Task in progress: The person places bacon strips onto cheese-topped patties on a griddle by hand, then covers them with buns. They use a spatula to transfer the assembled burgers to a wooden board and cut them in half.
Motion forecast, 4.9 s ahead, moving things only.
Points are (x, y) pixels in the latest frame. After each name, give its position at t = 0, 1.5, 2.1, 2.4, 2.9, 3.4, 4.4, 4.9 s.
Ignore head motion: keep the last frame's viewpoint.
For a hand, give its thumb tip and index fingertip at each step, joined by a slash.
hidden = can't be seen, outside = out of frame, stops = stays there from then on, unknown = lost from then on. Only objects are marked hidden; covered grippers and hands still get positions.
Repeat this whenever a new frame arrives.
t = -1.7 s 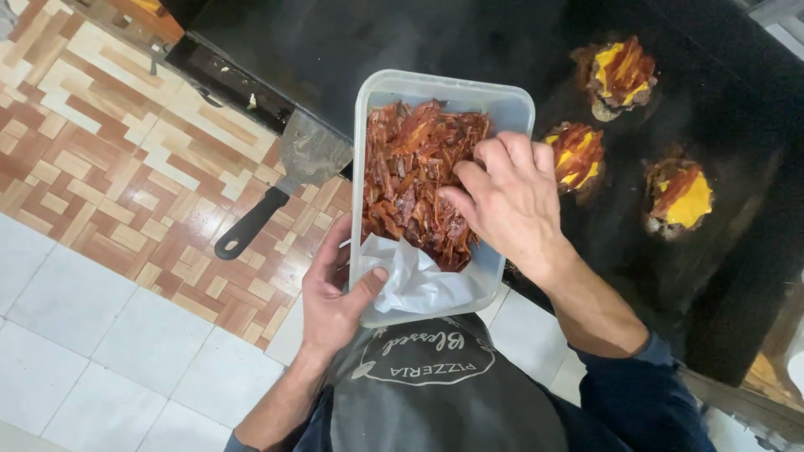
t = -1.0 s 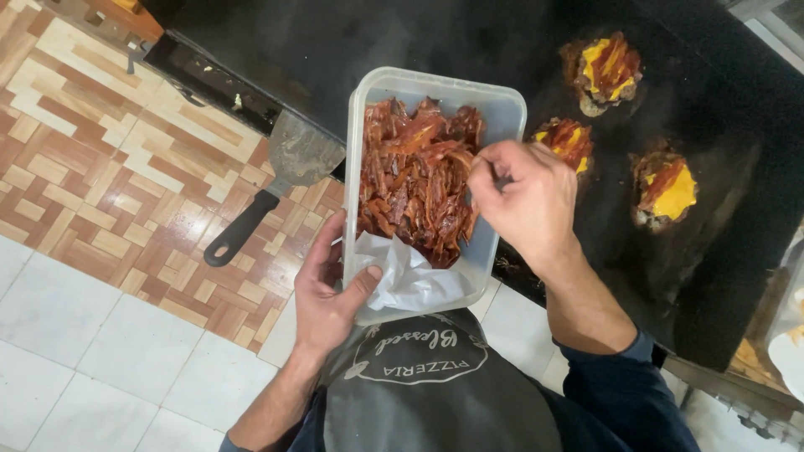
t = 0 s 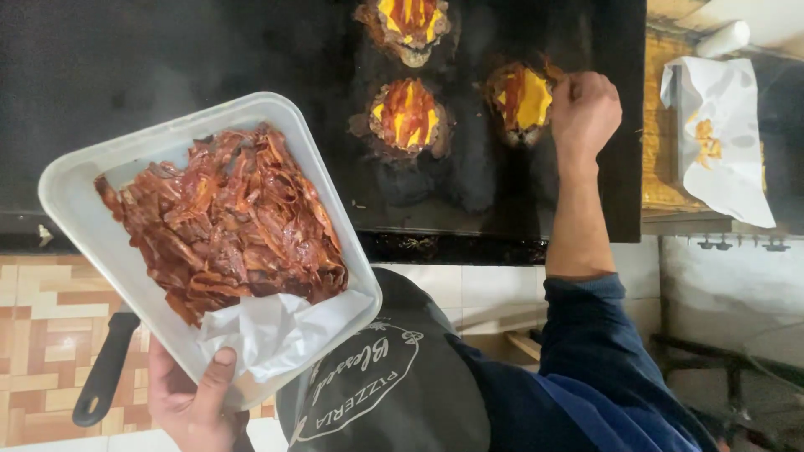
clear plastic bacon container: (216, 239) (228, 237) (295, 224) (293, 225) (301, 229) (283, 231) (246, 242) (239, 240)
white paper sheet: (279, 331) (290, 325) (303, 311) (302, 314) (302, 318) (289, 320) stops
wide bacon strip: (553, 72) (529, 94) (534, 87) stops
narrow bacon strip: hidden hidden hidden hidden (354, 249) (343, 251) (434, 155) (574, 78)
left hand: (231, 348)/(180, 306) (242, 343)/(190, 304) (262, 319)/(217, 271) (262, 323)/(214, 273) (265, 326)/(218, 277) (252, 327)/(204, 281) (245, 338)/(189, 294) (251, 334)/(194, 294)
right hand: (565, 79)/(569, 86) (523, 115)/(532, 96) (521, 132)/(519, 121) (375, 231)/(358, 219) (374, 245)/(363, 235) (372, 248)/(373, 243) (466, 164)/(468, 156) (582, 92)/(579, 91)

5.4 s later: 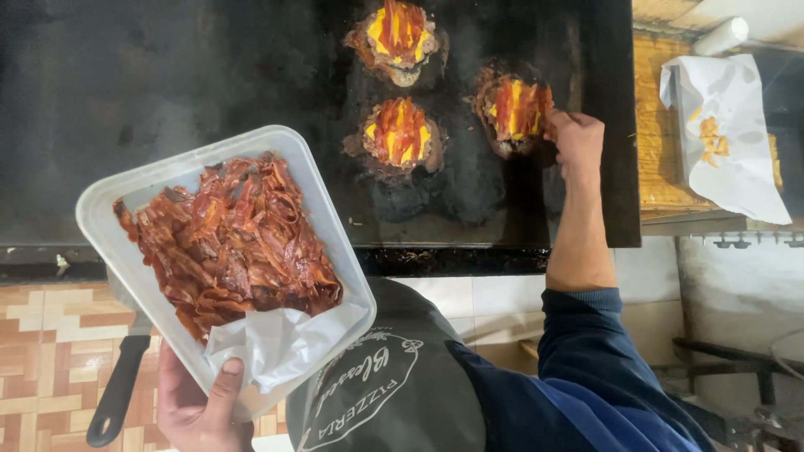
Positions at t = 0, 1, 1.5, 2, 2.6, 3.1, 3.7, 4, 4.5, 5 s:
clear plastic bacon container: (229, 264) (231, 261) (233, 258) (231, 257) (232, 257) (230, 257) (241, 263) (202, 292) outside outside
white paper sheet: (279, 342) (280, 340) (281, 338) (280, 337) (279, 337) (279, 336) (284, 346) (254, 378) outside outside
narrow bacon strip: (546, 109) (554, 115) (546, 111) (549, 110) (548, 113) (545, 111) (532, 132) hidden hidden hidden
left hand: (237, 357)/(183, 317) (238, 355)/(184, 314) (238, 353)/(185, 313) (236, 352)/(183, 312) (238, 350)/(184, 308) (238, 351)/(185, 309) (234, 363)/(185, 318) (187, 413)/(138, 361) outside outside
right hand: (552, 111)/(548, 122) (565, 111)/(568, 112) (555, 108)/(551, 106) (559, 104)/(557, 106) (560, 101)/(558, 112) (551, 115)/(557, 105) (540, 121)/(546, 115) (533, 148)/(537, 156) (206, 441)/(166, 435) outside

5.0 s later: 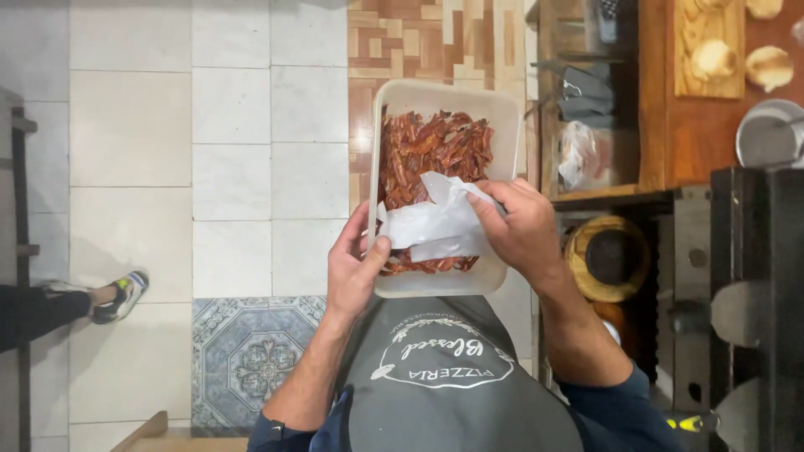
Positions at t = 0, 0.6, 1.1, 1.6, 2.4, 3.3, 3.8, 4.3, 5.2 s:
clear plastic bacon container: (445, 188) (375, 10) outside outside outside outside outside outside hidden
white paper sheet: (437, 221) (375, 10) outside outside outside outside outside outside hidden
left hand: (386, 238)/(370, 202) (332, 45)/(320, 34) outside outside outside outside outside outside outside
right hand: (471, 198)/(475, 188) (417, 8)/outside outside outside outside outside outside outside outside

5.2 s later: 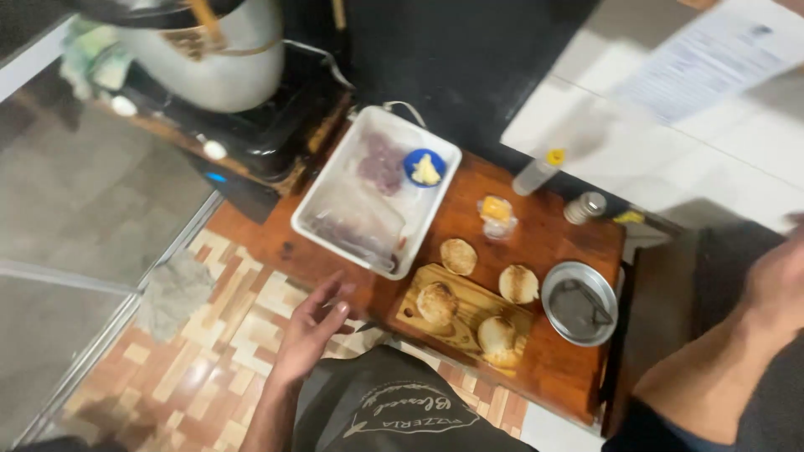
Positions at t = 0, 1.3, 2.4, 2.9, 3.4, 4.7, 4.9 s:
green checked cloth: (95, 58) (95, 58) outside (23, 151) (64, 199) (16, 269) (86, 268)
left hand: (345, 306)/(342, 274) outside (135, 215)/(138, 197) (127, 217)/(149, 202) (157, 207)/(188, 206) (104, 255)/(148, 265) (102, 244)/(151, 227)
right hand: (761, 225)/(740, 225) (198, 157)/(219, 158) outside (35, 169)/(54, 166) (98, 226)/(115, 239) (186, 306)/(199, 294) (205, 304)/(222, 289)

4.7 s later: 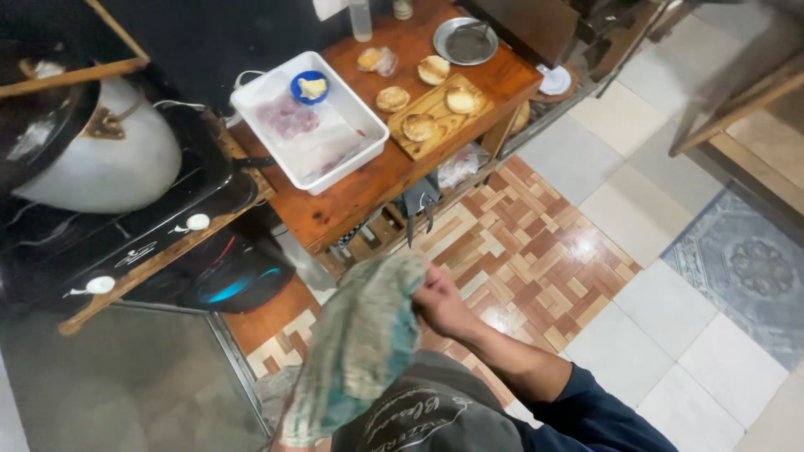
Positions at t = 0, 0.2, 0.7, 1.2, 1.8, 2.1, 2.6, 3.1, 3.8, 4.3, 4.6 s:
green checked cloth: (359, 339) (370, 298) (134, 342) (44, 260) (83, 234) hidden hidden hidden hidden hidden hidden
toasted top bun: (433, 69) (433, 69) (433, 69) (433, 69) (433, 69) (433, 69) (433, 69) (416, 44) (460, 57) (544, 53) (624, 59)
toasted top bun: (392, 98) (392, 98) (392, 98) (392, 98) (392, 98) (392, 98) (392, 98) (392, 98) (358, 104) (381, 89) (496, 75)
left hand: (346, 326)/(362, 303) (332, 336)/(323, 304) (179, 337)/(130, 341) (69, 271)/(2, 275) (345, 219)/(337, 207) (397, 145)/(388, 132) (424, 87)/(401, 66) (431, 82)/(406, 59) (377, 121)/(337, 117) (389, 112)/(358, 102) (494, 103)/(471, 93)
right hand: (405, 286)/(396, 276) (412, 257)/(402, 241) (330, 345)/(315, 356) (366, 305)/(358, 301) (454, 259)/(451, 253) (481, 204)/(478, 198) (498, 154)/(495, 150) (474, 91)/(471, 96) (477, 61)/(451, 88) (553, 74)/(522, 87) (620, 91)/(590, 94)

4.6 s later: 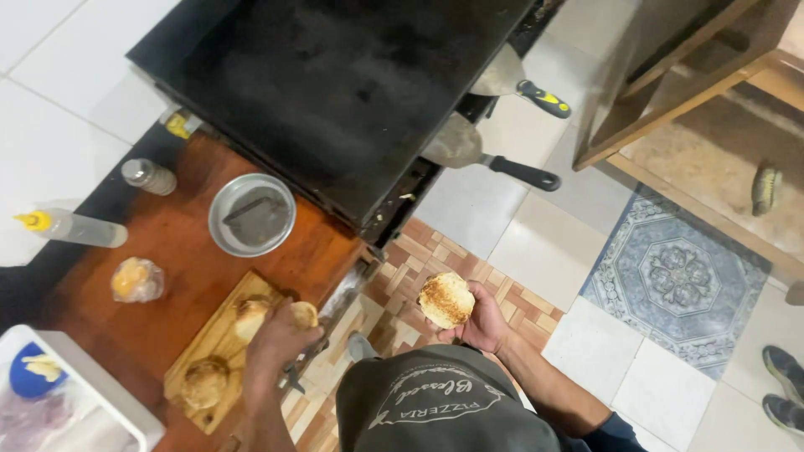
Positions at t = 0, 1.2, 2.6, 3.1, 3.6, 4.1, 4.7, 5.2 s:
toasted top bun: (446, 300) outside outside outside stops
toasted top bun: (299, 318) (545, 127) (601, 21) outside outside outside outside outside
left hand: (316, 330)/(290, 301) (559, 134)/(531, 116) (620, 1)/(572, 41) outside outside outside stops
right hand: (464, 284)/(430, 290) outside outside outside outside outside outside outside

